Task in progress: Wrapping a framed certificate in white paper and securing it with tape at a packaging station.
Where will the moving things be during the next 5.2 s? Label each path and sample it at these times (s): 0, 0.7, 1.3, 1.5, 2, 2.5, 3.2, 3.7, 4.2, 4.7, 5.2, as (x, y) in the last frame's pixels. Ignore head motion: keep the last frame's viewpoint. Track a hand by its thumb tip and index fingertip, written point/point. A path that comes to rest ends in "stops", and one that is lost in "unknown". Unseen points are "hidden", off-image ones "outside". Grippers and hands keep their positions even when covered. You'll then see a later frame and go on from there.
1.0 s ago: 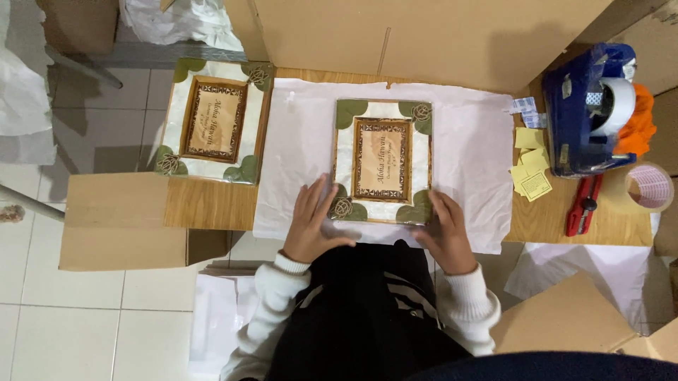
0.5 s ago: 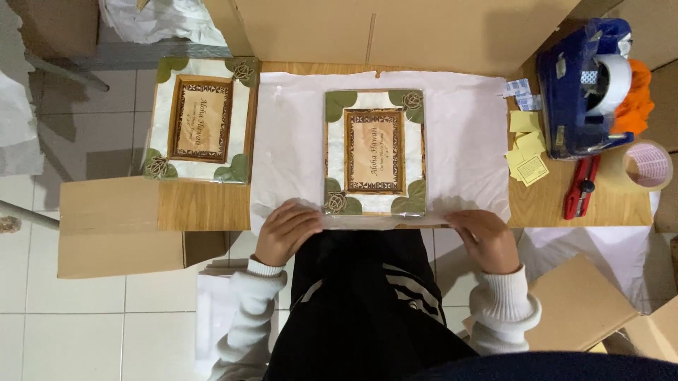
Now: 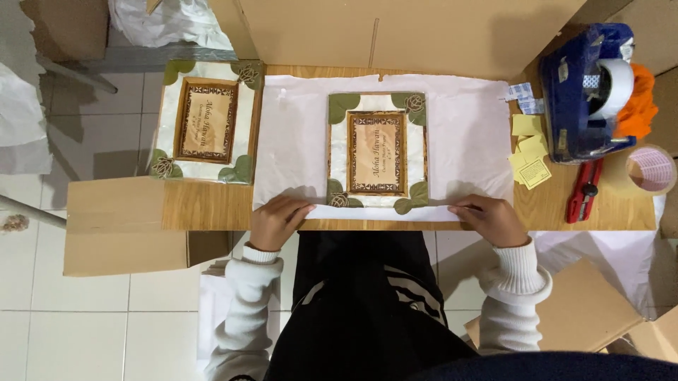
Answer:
left hand: (312, 206)/(311, 203) (278, 218)/(281, 214) (259, 205)/(260, 205) (262, 202)/(258, 203) (383, 237)/(392, 217) (438, 235)/(444, 207) (435, 235)/(439, 208) (434, 226)/(435, 211) (429, 226)/(439, 211) (430, 217)/(433, 211) (430, 219)/(432, 211)
right hand: (453, 210)/(456, 206) (468, 212)/(473, 210) (478, 207)/(487, 206) (474, 205)/(484, 206) (469, 204)/(482, 205) (485, 200)/(492, 196) (466, 227)/(480, 208) (474, 227)/(486, 210) (436, 229)/(440, 214) (431, 228)/(431, 216) (466, 230)/(474, 213)

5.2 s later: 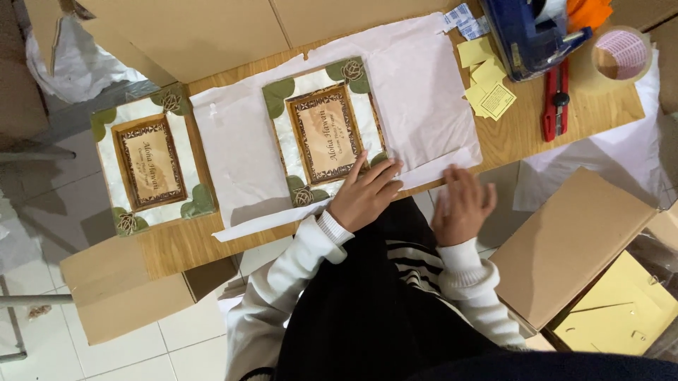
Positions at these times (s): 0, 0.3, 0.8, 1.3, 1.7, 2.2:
left hand: (401, 192)/(400, 183) (401, 191)/(400, 184) (395, 194)/(397, 183) (305, 228)/(278, 203) (308, 227)/(295, 207) (295, 213)/(293, 201)
right hand: (442, 189)/(444, 170) (446, 187)/(459, 164) (448, 184)/(455, 159) (426, 186)/(433, 162) (414, 187)/(427, 161) (423, 169)/(428, 168)

